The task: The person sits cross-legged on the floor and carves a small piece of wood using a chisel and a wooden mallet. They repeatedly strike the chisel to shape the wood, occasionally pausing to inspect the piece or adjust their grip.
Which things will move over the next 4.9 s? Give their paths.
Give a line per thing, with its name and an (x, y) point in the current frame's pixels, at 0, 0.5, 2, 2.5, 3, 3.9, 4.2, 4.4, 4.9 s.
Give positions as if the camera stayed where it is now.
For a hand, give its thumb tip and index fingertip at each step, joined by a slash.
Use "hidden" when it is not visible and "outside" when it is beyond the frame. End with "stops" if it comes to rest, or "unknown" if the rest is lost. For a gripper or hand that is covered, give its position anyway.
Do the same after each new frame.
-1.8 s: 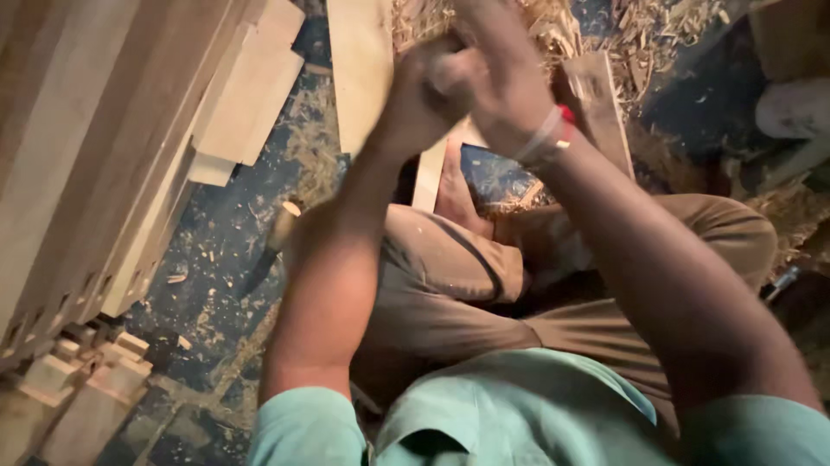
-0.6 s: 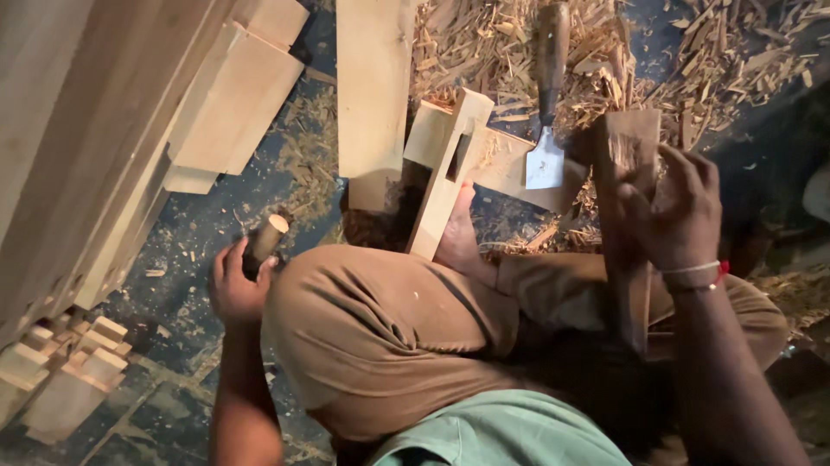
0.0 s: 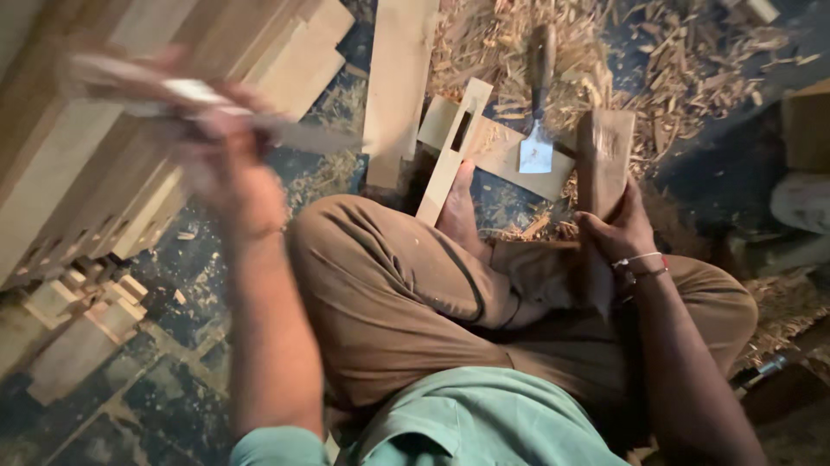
narrow chisel with round wooden handle: (214, 106) (415, 142) (410, 122) (402, 122) (412, 122) (463, 121) (478, 107) (487, 98) (426, 104)
dark wooden club mallet: (602, 201) (602, 206) (601, 204) (600, 205) (555, 181) (471, 448) (464, 190) (586, 327) (611, 274)
left hand: (224, 131)/(187, 84) (432, 157)/(417, 125) (429, 138)/(408, 114) (435, 130)/(413, 110) (459, 122)/(445, 104) (512, 129)/(518, 86) (537, 104)/(536, 53) (532, 105)/(532, 48) (497, 103)/(492, 80)
right hand: (583, 213)/(618, 173) (582, 216)/(572, 222) (581, 220)/(584, 216) (590, 216)/(590, 215) (581, 227)/(698, 151) (595, 280)/(671, 199) (572, 214)/(632, 112) (613, 245)/(689, 187) (632, 238)/(728, 176)

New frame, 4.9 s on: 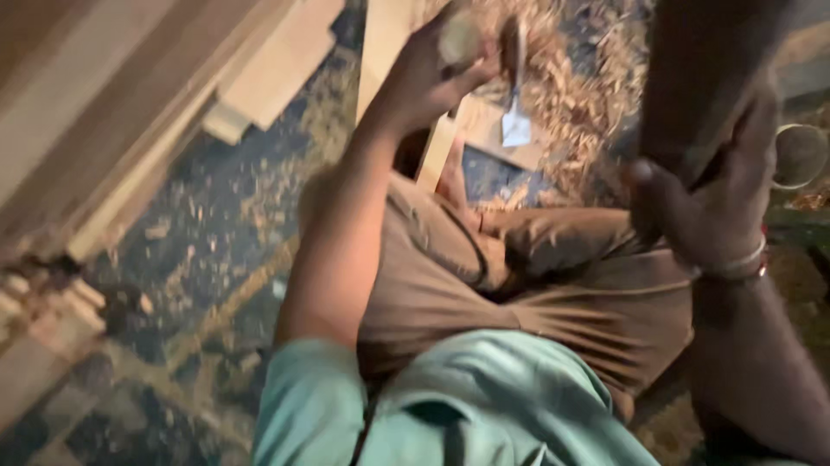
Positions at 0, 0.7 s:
narrow chisel with round wooden handle: (459, 49) (465, 149)
dark wooden club mallet: (700, 97) (554, 162)
left hand: (494, 72)/(489, 50) (467, 184)/(483, 171)
right hand: (630, 165)/(702, 102) (538, 183)/(537, 188)

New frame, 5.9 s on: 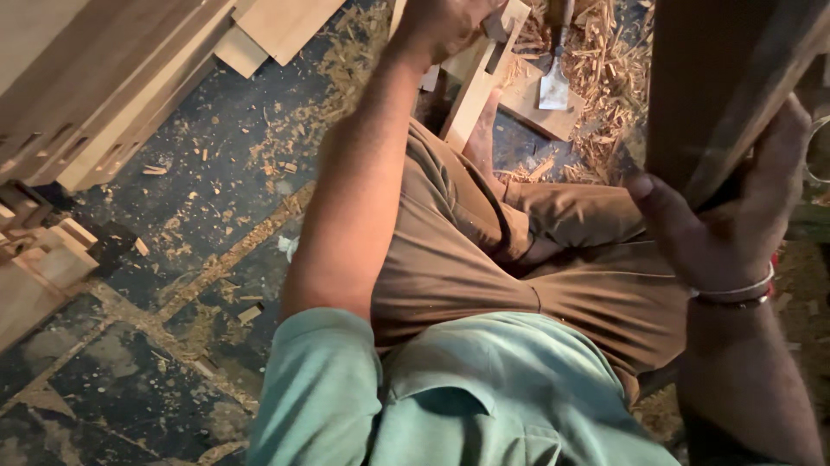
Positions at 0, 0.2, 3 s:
dark wooden club mallet: (720, 97) (711, 93) (738, 141)
left hand: outside (506, 13)/(484, 22) (528, 21)/(516, 8)
right hand: (643, 186)/(748, 111) (642, 184)/(751, 114) (686, 200)/(737, 158)

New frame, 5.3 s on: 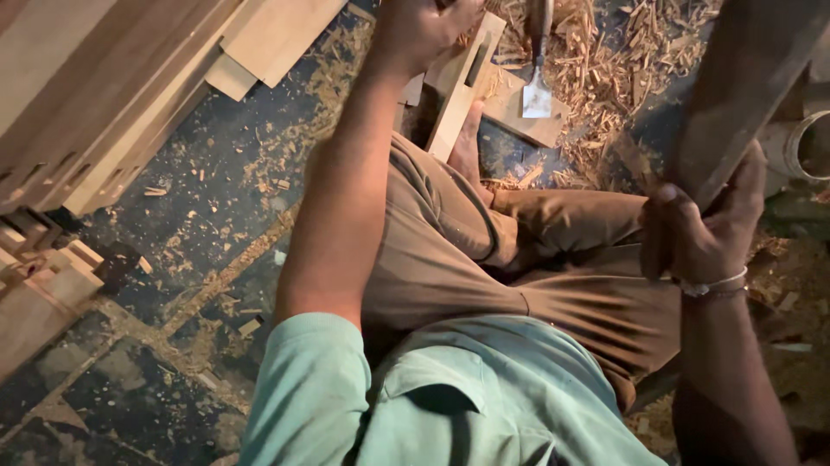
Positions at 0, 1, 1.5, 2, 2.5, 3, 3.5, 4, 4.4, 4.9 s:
narrow chisel with round wooden handle: hidden (481, 24) (501, 21) hidden hidden hidden (400, 19) (540, 161) (553, 142) (559, 144)
dark wooden club mallet: (733, 110) (669, 79) (591, 54) (766, 72) (573, 49) (581, 50) (607, 157) (579, 150) stops
pale wooden rail with mortise slot: (466, 88) (466, 88) (466, 88) (466, 88) (466, 88) (466, 88) (466, 88) (466, 88) (438, 66) (446, 52)
left hand: outside/(456, 3) (498, 45)/(502, 25) (512, 48)/outside outside (528, 47)/(519, 16) (525, 52)/(523, 6) (439, 11)/outside (291, 217)/(268, 198) (352, 306)/(347, 292) (360, 266)/(351, 253)
right hand: (673, 194)/(722, 150) (567, 113)/outside (599, 123)/(661, 32) (715, 147)/(777, 90) (595, 138)/(633, 96) (587, 145)/(648, 74) (591, 192)/(616, 170) (532, 187)/(529, 196) (543, 163)/(528, 166) (546, 165)/(533, 165)

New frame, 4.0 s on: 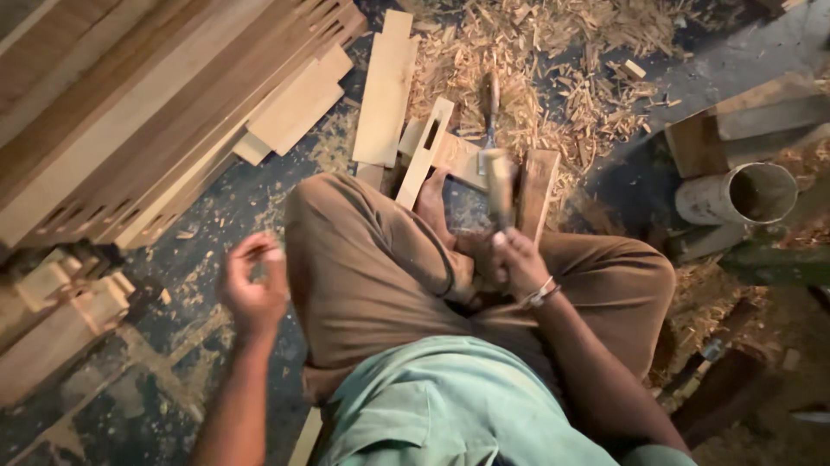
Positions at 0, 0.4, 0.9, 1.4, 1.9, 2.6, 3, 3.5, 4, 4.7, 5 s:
narrow chisel with round wooden handle: (501, 214) (510, 198) (513, 198) (519, 196) (520, 201) (505, 213) (412, 132) (398, 77) (408, 89) (488, 133) (488, 137)
dark wooden club mallet: (534, 207) (534, 207) (534, 207) (534, 207) (534, 207) (534, 207) (534, 207) (534, 207) (538, 249) (620, 166) (560, 88)
pale wooden rail with mortise slot: (425, 153) (418, 143) (419, 132) (420, 132) (424, 134) stops
left hand: (281, 253)/(264, 236) (345, 356)/(342, 343) (352, 314)/(346, 303) (351, 310)/(343, 302) (340, 319)/(330, 312) (259, 251)/(239, 245) (432, 90)/(431, 91) (424, 72)/(413, 70) (444, 93)/(423, 90) (509, 151)/(496, 126) (502, 153)/(498, 133)
right hand: (496, 237)/(494, 244) (503, 216)/(492, 219) (503, 216)/(494, 217) (507, 217)/(496, 217) (511, 221)/(499, 219) (492, 240)/(495, 224) (448, 234)/(449, 192) (509, 269)/(493, 211) (531, 255)/(553, 239) (589, 221)/(635, 174) (575, 162)/(592, 86)

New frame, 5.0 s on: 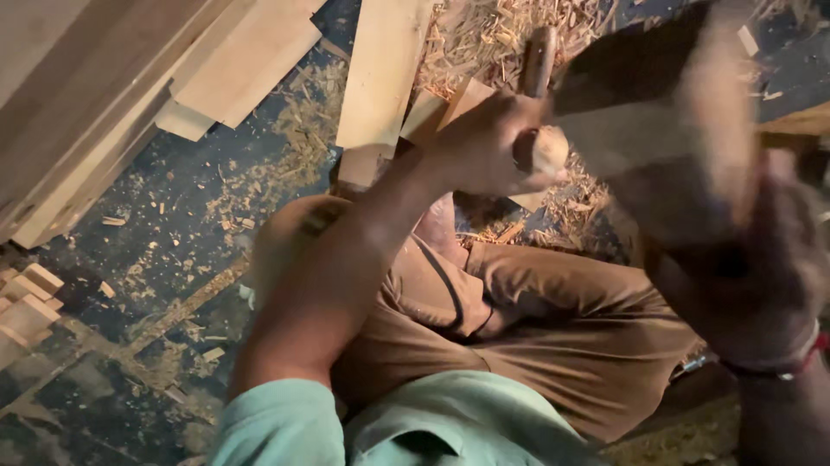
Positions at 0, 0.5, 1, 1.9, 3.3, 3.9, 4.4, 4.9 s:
narrow chisel with round wooden handle: (532, 148) (489, 134) (482, 119) (423, 68) (445, 196) (447, 193) (460, 190) (493, 148)
dark wooden club mallet: (674, 142) (719, 174) (599, 161) (516, 265) (490, 285) (490, 284) (502, 274) (528, 219)
left hand: (548, 181)/(546, 141) (518, 166)/(520, 100) (497, 164)/(480, 148) (466, 68)/(436, 55) (449, 242)/(453, 241) (454, 248)/(453, 239) (475, 221)/(481, 211) (499, 164)/(510, 152)
right hand: (657, 251)/(739, 185) (626, 239)/(683, 179) (597, 243)/(656, 186) (515, 284)/(549, 242) (477, 333)/(502, 282) (477, 332)/(503, 282) (490, 325)/(519, 281) (535, 309)/(588, 286)

